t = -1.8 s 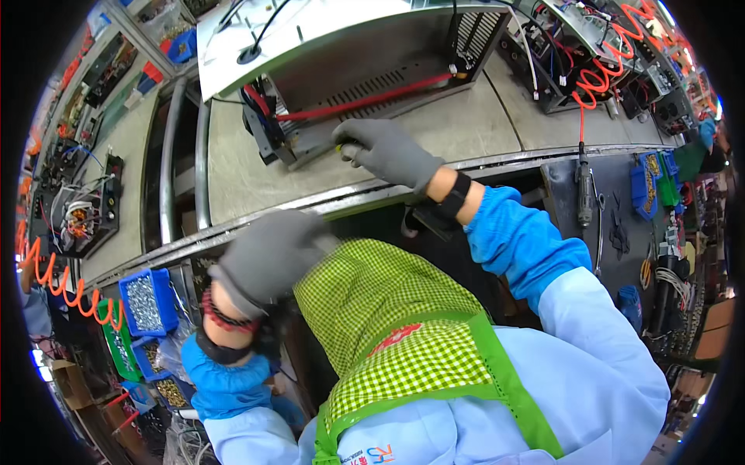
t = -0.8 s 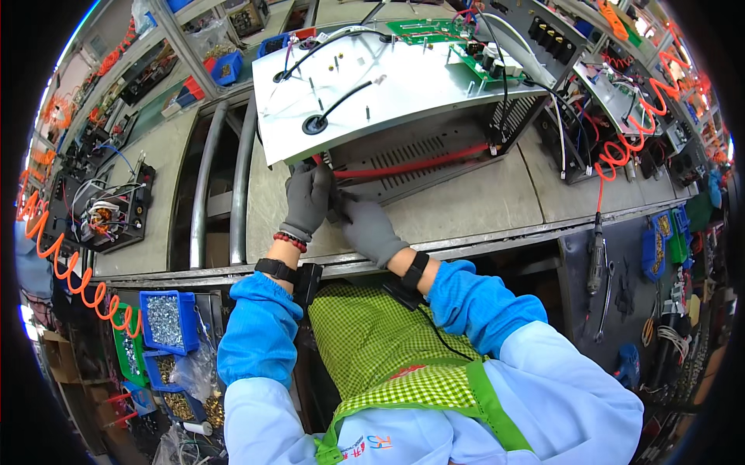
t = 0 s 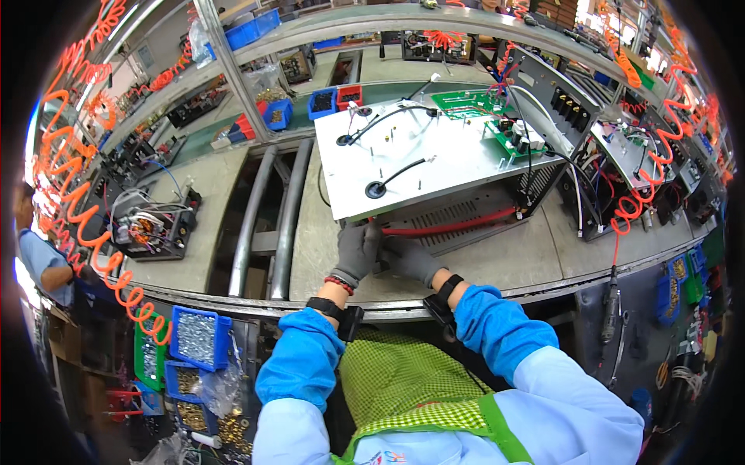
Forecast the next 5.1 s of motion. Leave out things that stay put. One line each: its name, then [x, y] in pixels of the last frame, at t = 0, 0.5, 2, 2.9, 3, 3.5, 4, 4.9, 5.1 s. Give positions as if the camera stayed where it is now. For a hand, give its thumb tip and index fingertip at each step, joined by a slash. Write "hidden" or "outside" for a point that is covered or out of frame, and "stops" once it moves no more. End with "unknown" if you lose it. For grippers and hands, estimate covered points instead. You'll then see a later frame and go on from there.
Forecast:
left hand: [376, 227]/[376, 239] [372, 228]/[375, 243] [372, 227]/[374, 235] [368, 227]/[369, 234] [361, 227]/[362, 226] [350, 216]/[355, 228] [353, 215]/[357, 217] [363, 227]/[364, 227] [369, 225]/[374, 233]
right hand: [380, 256]/[381, 254] [380, 264]/[378, 257] [379, 263]/[380, 252] [374, 254]/[376, 254] [372, 255]/[374, 255] [364, 256]/[364, 255] [363, 249]/[364, 246] [582, 294]/[587, 283] [610, 366]/[623, 354]

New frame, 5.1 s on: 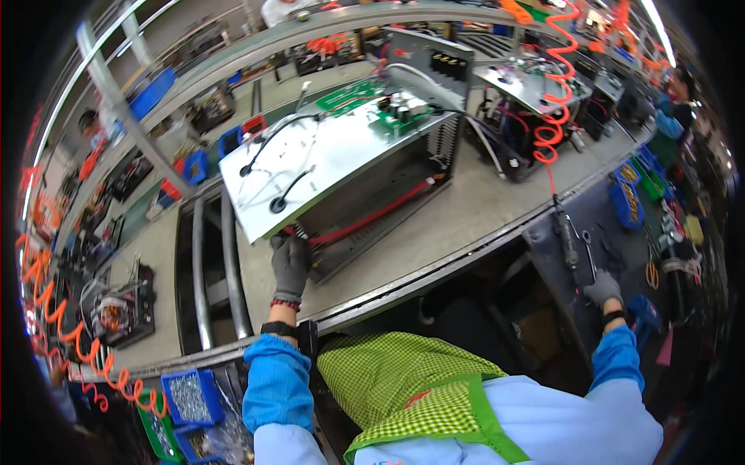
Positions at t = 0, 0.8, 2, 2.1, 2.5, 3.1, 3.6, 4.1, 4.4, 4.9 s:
silver ratchet wrench: [591, 258] [388, 263] [346, 285] [344, 285] [337, 299] [332, 297] [343, 300] [341, 298] [329, 294] hidden
left hand: [295, 242]/[304, 249] [302, 240]/[303, 242] [300, 241]/[303, 247] [300, 240]/[303, 247] [300, 242]/[304, 248] [301, 245]/[306, 251] [303, 243]/[307, 250] [310, 237]/[312, 242] [310, 238]/[313, 245] [300, 305]/[281, 283]
right hand: [590, 288]/[599, 273] [414, 281]/[404, 281] [368, 308]/[361, 301] [365, 311]/[359, 295] [341, 321]/[342, 322] [338, 317]/[340, 315] [350, 321]/[344, 309] [346, 322]/[343, 308] [332, 307]/[339, 319] [491, 244]/[485, 225]

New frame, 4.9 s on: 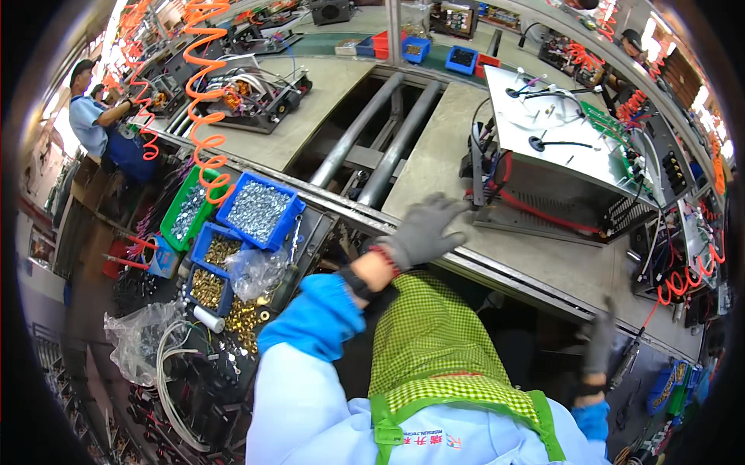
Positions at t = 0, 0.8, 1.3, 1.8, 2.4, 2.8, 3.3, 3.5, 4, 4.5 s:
thick red cable: [547, 217] [547, 217] [535, 214] [544, 226] [569, 232] [572, 240] [571, 239] [566, 239] [564, 251] [553, 247]
left hand: [457, 226]/[457, 196] [259, 272]/[257, 266] [263, 270]/[256, 265] [245, 277]/[242, 266] [379, 209]/[384, 191] [532, 221]/[537, 214] [533, 222]/[535, 223] [516, 201]/[521, 201] [518, 215]/[521, 216] [473, 200]/[469, 193]
right hand: [597, 316]/[603, 300] [595, 266]/[595, 253] [520, 216]/[523, 201] [494, 200]/[499, 197] [543, 233]/[540, 217] [543, 237]/[546, 233] [539, 233]/[545, 233] [532, 233]/[540, 228] [519, 241]/[525, 235] [500, 231]/[514, 237]

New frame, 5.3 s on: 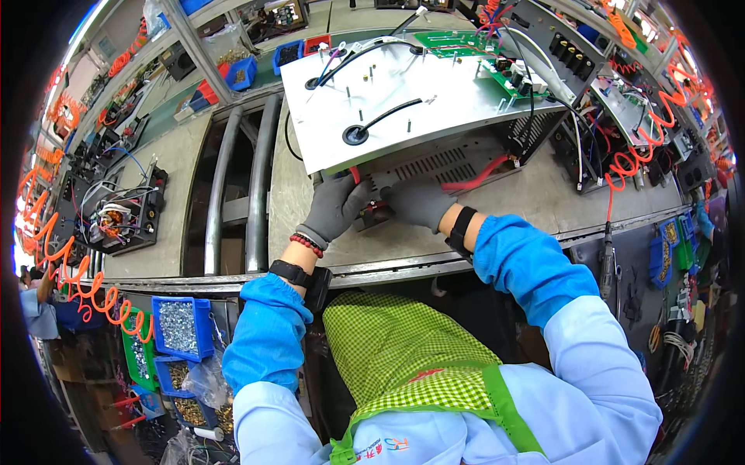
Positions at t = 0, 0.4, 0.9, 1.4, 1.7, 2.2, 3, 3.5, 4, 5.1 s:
pneumatic screwdriver: [608, 265] [608, 265] [608, 265] [601, 278] [516, 276] [427, 278] [425, 279] [416, 302] [414, 304] [416, 315]
thick red cable: [454, 187] [453, 190] [439, 189] stops
left hand: [366, 189]/[364, 186] [370, 198]/[364, 185] [353, 208]/[345, 200] [358, 204]/[356, 201] [355, 202]/[353, 198] [358, 200]/[354, 199] [359, 200]/[354, 197] [357, 197]/[351, 194] [359, 198]/[352, 194] [368, 181]/[356, 189]
right hand: [385, 210]/[393, 202] [377, 218]/[382, 209] [510, 241]/[503, 219] [603, 270]/[593, 263] [524, 294]/[523, 270] [423, 298]/[429, 288] [420, 297]/[426, 288] [413, 299]/[406, 319] [410, 299]/[406, 320] [409, 285]/[405, 319]

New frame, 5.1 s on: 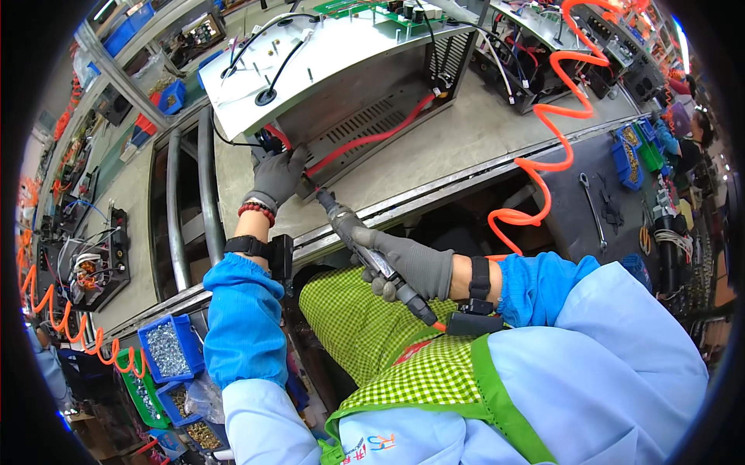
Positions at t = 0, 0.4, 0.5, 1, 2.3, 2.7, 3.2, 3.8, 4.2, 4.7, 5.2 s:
metal machine chassis: [343, 79] [343, 79] [343, 79] [343, 79] [331, 87] [332, 92] [325, 102] [304, 109] stops
pneumatic screwdriver: [370, 253] [374, 252] [387, 243] [613, 216] hidden hidden hidden hidden hidden hidden hidden
left hand: [301, 151]/[295, 164] [301, 151]/[294, 161] [292, 159]/[285, 155] [352, 172]/[346, 145] [236, 161]/[227, 143] [221, 149]/[219, 161] [185, 220]/[178, 227] outside outside outside outside
right hand: [358, 228]/[366, 267] [363, 226]/[366, 266] [371, 230]/[374, 265] [605, 213]/[596, 205] [449, 46]/[442, 40] [440, 55]/[438, 52] [339, 31]/[316, 21] [214, 51]/[204, 53] [188, 445]/[175, 458] outside outside

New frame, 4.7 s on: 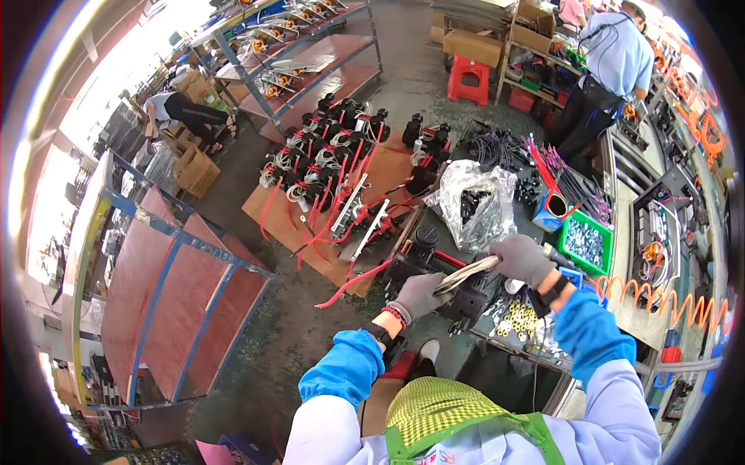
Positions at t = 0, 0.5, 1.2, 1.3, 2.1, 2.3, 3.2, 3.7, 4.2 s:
black twin-cylinder compressor: [436, 282] [436, 282] [436, 282] [436, 282] [428, 292] [430, 293] [479, 360] outside outside
white wire bundle: [468, 273] [452, 346] [448, 328] [430, 316] [422, 315] [423, 320] [443, 399] outside outside
left hand: [446, 294]/[443, 286] [428, 316]/[433, 314] [424, 317]/[431, 298] [388, 266]/[388, 250] [378, 266]/[386, 266] [392, 267]/[398, 262] [463, 255]/[471, 248] [600, 432]/[595, 425] outside
right hand: [490, 268]/[491, 264] [465, 376]/[458, 374] [462, 348]/[460, 341] [470, 337]/[472, 330] [474, 295]/[470, 294] [474, 303]/[465, 309] [529, 401]/[516, 377] outside outside

